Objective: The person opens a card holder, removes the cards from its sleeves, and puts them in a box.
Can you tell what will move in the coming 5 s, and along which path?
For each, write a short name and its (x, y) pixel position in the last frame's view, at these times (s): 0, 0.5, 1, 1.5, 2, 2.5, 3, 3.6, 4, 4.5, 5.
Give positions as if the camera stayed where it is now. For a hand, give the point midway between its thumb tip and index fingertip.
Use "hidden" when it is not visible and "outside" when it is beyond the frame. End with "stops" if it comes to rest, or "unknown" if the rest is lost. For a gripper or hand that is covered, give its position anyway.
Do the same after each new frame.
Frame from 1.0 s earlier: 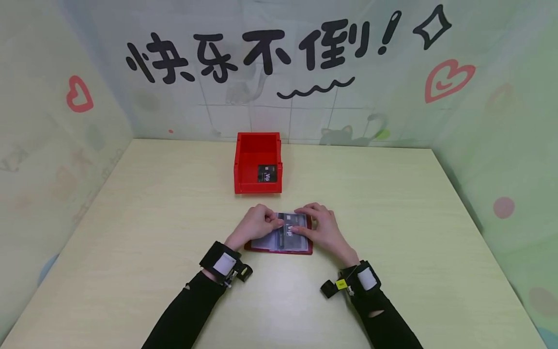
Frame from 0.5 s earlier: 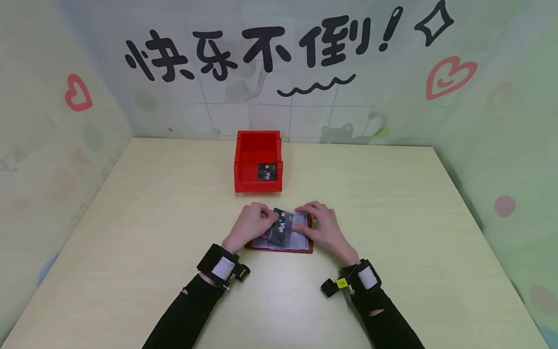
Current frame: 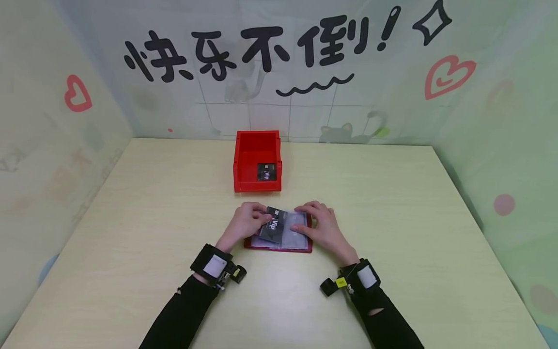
black VIP card: (273, 225) (264, 213) (263, 192) (262, 170) (266, 167) (270, 173) stops
left hand: (267, 213) (258, 201) (255, 181) (253, 164) (257, 162) (263, 173) (264, 176) (273, 208) (271, 218) (267, 214) (264, 215)

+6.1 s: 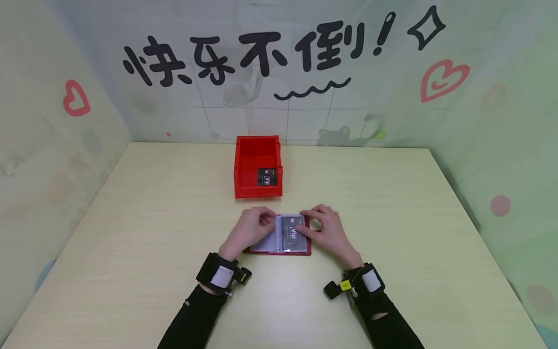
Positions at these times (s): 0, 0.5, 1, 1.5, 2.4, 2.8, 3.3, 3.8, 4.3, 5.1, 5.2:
black VIP card: (293, 234) (293, 234) (293, 234) (292, 233) (284, 232) (278, 231) (266, 228) (262, 205) (264, 181) (269, 174) (270, 175)
left hand: (272, 219) (278, 220) (278, 220) (278, 219) (275, 221) (271, 222) (259, 218) (254, 195) (254, 175) (262, 169) (263, 172)

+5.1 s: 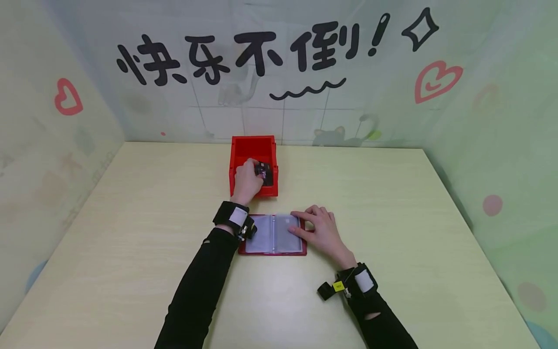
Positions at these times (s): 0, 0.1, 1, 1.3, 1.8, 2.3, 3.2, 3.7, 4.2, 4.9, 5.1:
left hand: (258, 169) (259, 172) (261, 180) (264, 185) (270, 220) (272, 228) (268, 216) (258, 213) (263, 217) (276, 220) (276, 220)

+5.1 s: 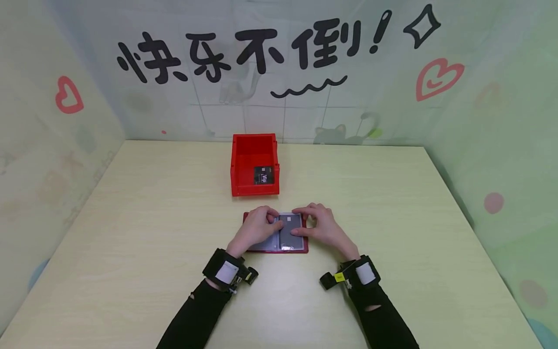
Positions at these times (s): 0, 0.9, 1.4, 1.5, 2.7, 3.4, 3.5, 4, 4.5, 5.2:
plain black chip card: (291, 233) (291, 233) (289, 231) (288, 231) (279, 232) (260, 222) (257, 215) (261, 181) (265, 173) (267, 173)
left hand: (277, 218) (275, 215) (273, 214) (273, 214) (269, 221) (253, 208) (251, 201) (250, 171) (255, 165) (260, 171)

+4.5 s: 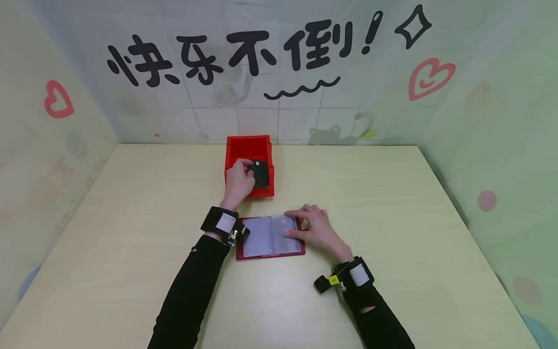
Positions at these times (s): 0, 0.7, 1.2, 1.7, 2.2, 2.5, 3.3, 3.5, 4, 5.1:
left hand: (250, 167) (254, 173) (260, 182) (260, 181) (265, 214) (268, 219) (268, 219) (267, 217) (256, 218) (266, 223)

